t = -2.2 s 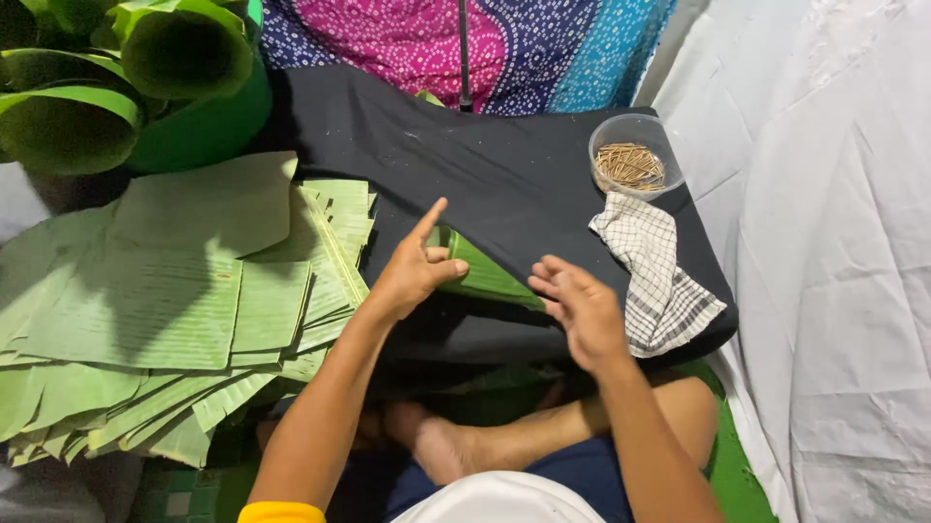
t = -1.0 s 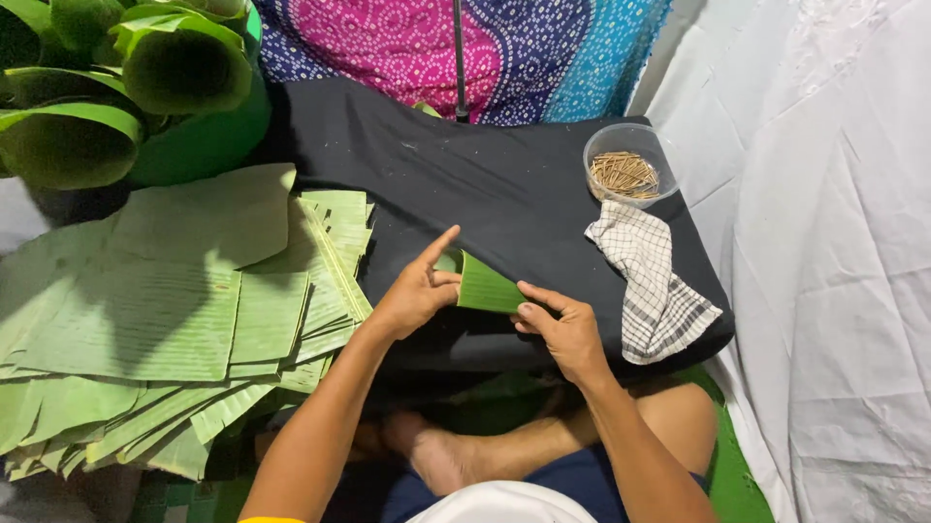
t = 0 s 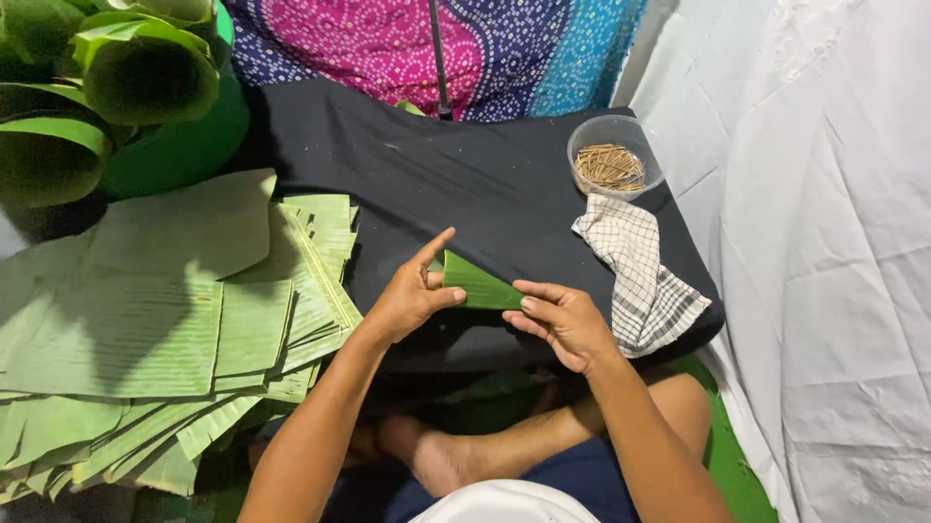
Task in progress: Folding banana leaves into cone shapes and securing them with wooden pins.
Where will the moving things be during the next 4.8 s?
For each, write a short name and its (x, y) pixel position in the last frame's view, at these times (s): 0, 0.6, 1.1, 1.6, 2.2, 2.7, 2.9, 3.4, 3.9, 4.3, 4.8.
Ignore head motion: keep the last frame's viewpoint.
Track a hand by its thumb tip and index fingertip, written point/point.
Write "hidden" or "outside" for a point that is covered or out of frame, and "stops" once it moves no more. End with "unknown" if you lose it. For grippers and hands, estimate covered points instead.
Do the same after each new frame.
banana leaf cone with yellow edge: (476, 286) (475, 286) (473, 285) (515, 248) (554, 220) (556, 230) (555, 229) (554, 233) (545, 228) (522, 225) (495, 260)
left hand: (462, 295)/(451, 231) (460, 293)/(442, 233) (457, 294)/(433, 241) (499, 254)/(468, 191) (541, 220)/(509, 171) (542, 231)/(510, 182) (541, 231)/(510, 183) (538, 234)/(509, 185) (531, 232)/(501, 184) (515, 233)/(479, 185) (482, 275)/(454, 232)
right hand: (526, 299)/(514, 287) (524, 305)/(514, 287) (524, 305)/(513, 288) (613, 218)/(613, 207) (602, 193)/(603, 182) (613, 175)/(599, 167) (611, 163)/(605, 151) (607, 182)/(605, 181) (608, 157)/(608, 144) (563, 223)/(561, 208) (505, 283)/(507, 282)

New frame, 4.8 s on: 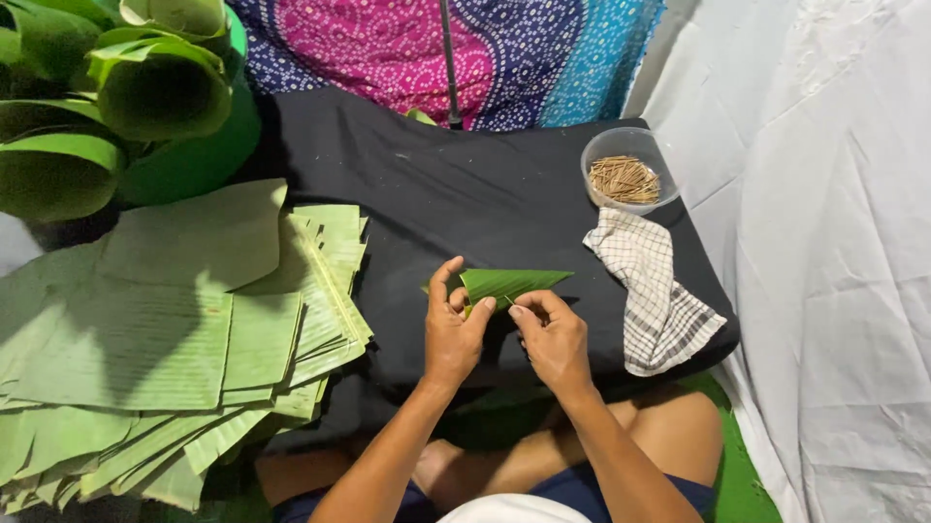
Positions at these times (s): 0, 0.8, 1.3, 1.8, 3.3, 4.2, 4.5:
banana leaf cone with yellow edge: (503, 285) (482, 299) (489, 296) (494, 304) (374, 260) (311, 247) (207, 175)
wooden pin: (511, 301) (486, 320) (496, 321) hidden hidden hidden hidden
left hand: (491, 301)/(462, 258) (473, 321)/(434, 282) (469, 317)/(442, 292) (478, 324)/(454, 296) (385, 322)/(288, 252) (323, 315)/(251, 236) (216, 240)/(161, 210)
right hand: (514, 308)/(516, 307) (492, 322)/(492, 321) (505, 324)/(502, 318) (505, 330)/(509, 326) (422, 322)/(409, 307) (360, 254)/(348, 231) (311, 197)/(284, 149)

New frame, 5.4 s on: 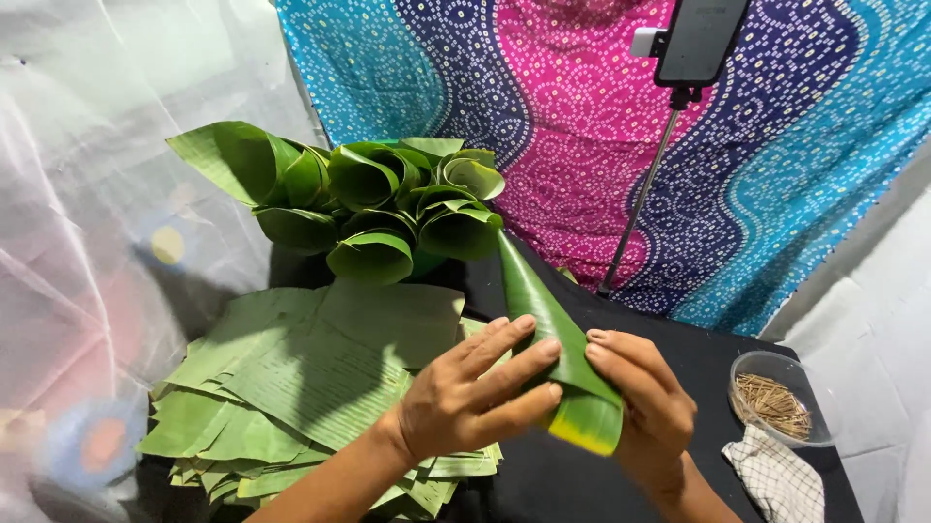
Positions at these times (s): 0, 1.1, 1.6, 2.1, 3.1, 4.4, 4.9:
banana leaf cone with yellow edge: (554, 349) (489, 143) (488, 181) (477, 169) stops
rectangular banana leaf sheet: (323, 381) (323, 381) (323, 381) (323, 381) (323, 381) (361, 401) (353, 380)
left hand: (537, 399)/(550, 385) (460, 138)/(471, 123) (458, 172)/(461, 179) unknown
right hand: (578, 379)/(593, 349) (508, 143)/(508, 130) (501, 181)/(500, 169) (534, 235)/(527, 224) (488, 378)/(484, 367) (435, 370)/(439, 356) (432, 379)/(430, 355)

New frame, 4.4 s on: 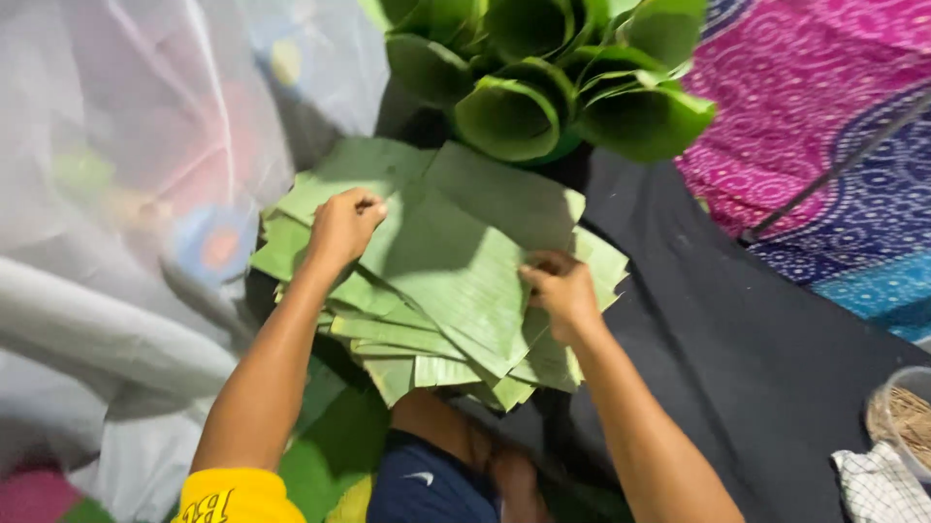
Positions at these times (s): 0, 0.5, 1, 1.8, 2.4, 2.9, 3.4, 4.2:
rectangular banana leaf sheet: (444, 273) (441, 249) (463, 257) (752, 385) (789, 488) (784, 470) (773, 473) (745, 466)
left hand: (383, 209)/(376, 206) (366, 208)/(363, 208) (383, 244)/(383, 210) (663, 390)/(630, 336) (685, 431)/(713, 403) (697, 511)/(749, 493) (709, 509)/(730, 472) (742, 419)/(744, 382)
right hand: (522, 268)/(528, 256) (519, 276)/(521, 252) (554, 286)/(553, 266) (776, 481)/(786, 467) (826, 508)/(823, 485) outside/(819, 506) (803, 512)/(807, 482) outside/(766, 494)

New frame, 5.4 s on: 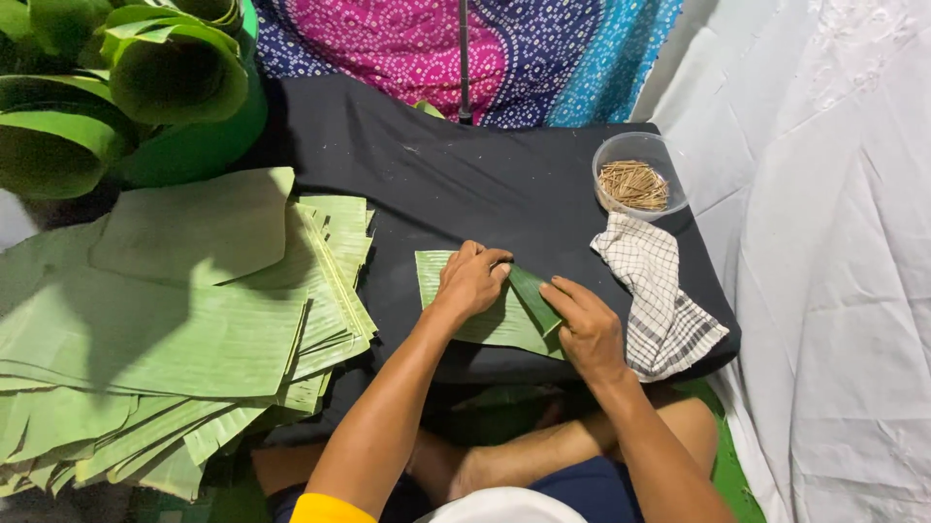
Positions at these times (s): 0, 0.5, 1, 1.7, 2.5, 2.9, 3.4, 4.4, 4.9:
rectangular banana leaf sheet: (506, 308) (509, 309) (514, 302) (510, 306) (506, 284) (488, 289) (527, 280) (515, 296) (517, 283)
white checkered cloth: (656, 296) (656, 296) (656, 296) (656, 296) (651, 288) (622, 259) (464, 309) (636, 266) (642, 262)
left hand: (505, 267)/(507, 255) (502, 276)/(515, 258) (496, 268)/(503, 259) (491, 283)/(493, 276) (473, 314)/(449, 276) (455, 363)/(433, 317) (455, 368)/(442, 326) (446, 300)/(446, 293) (437, 272)/(421, 253)
right hand: (570, 310)/(551, 282) (575, 328)/(562, 313) (599, 300)/(583, 279) (583, 306)/(581, 273) (621, 282)/(647, 249) (629, 264)/(640, 237) (424, 325)/(419, 287) (651, 248)/(648, 224) (661, 246)/(660, 225)

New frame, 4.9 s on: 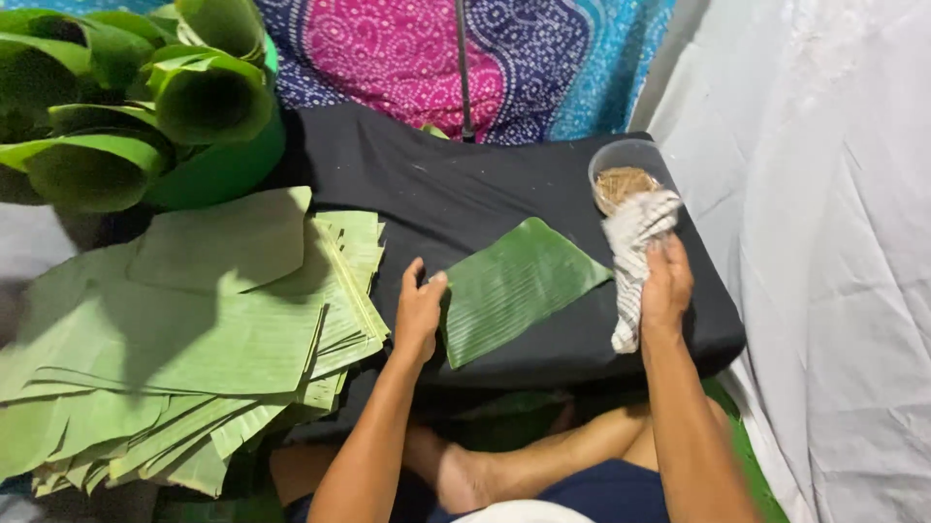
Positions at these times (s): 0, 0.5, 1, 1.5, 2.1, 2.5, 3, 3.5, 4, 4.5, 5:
rectangular banana leaf sheet: (516, 288) (527, 273) (503, 294) (539, 287) (520, 284) (511, 276) (505, 284) (499, 288) (508, 292) (507, 303) (516, 304)
white checkered cloth: (633, 259) (481, 312) (595, 277) (600, 268) stops
left hand: (439, 279)/(423, 263) (442, 296)/(438, 270) (440, 295)/(428, 269) (467, 348)/(489, 345) (496, 354)/(499, 292) (515, 293)/(507, 261) (499, 263)/(497, 244) (496, 258)/(505, 232) (497, 262)/(504, 252) (495, 273)/(495, 269) (494, 271)/(494, 269)
right hand: (652, 243)/(650, 225) (445, 312)/(436, 280) (564, 268)/(561, 239) (643, 251)/(613, 239) (574, 278)/(567, 261) (562, 278)/(557, 261) (566, 308)/(536, 276) (541, 313)/(531, 299) (565, 307)/(556, 269) (559, 307)/(546, 289) (624, 314)/(617, 307)

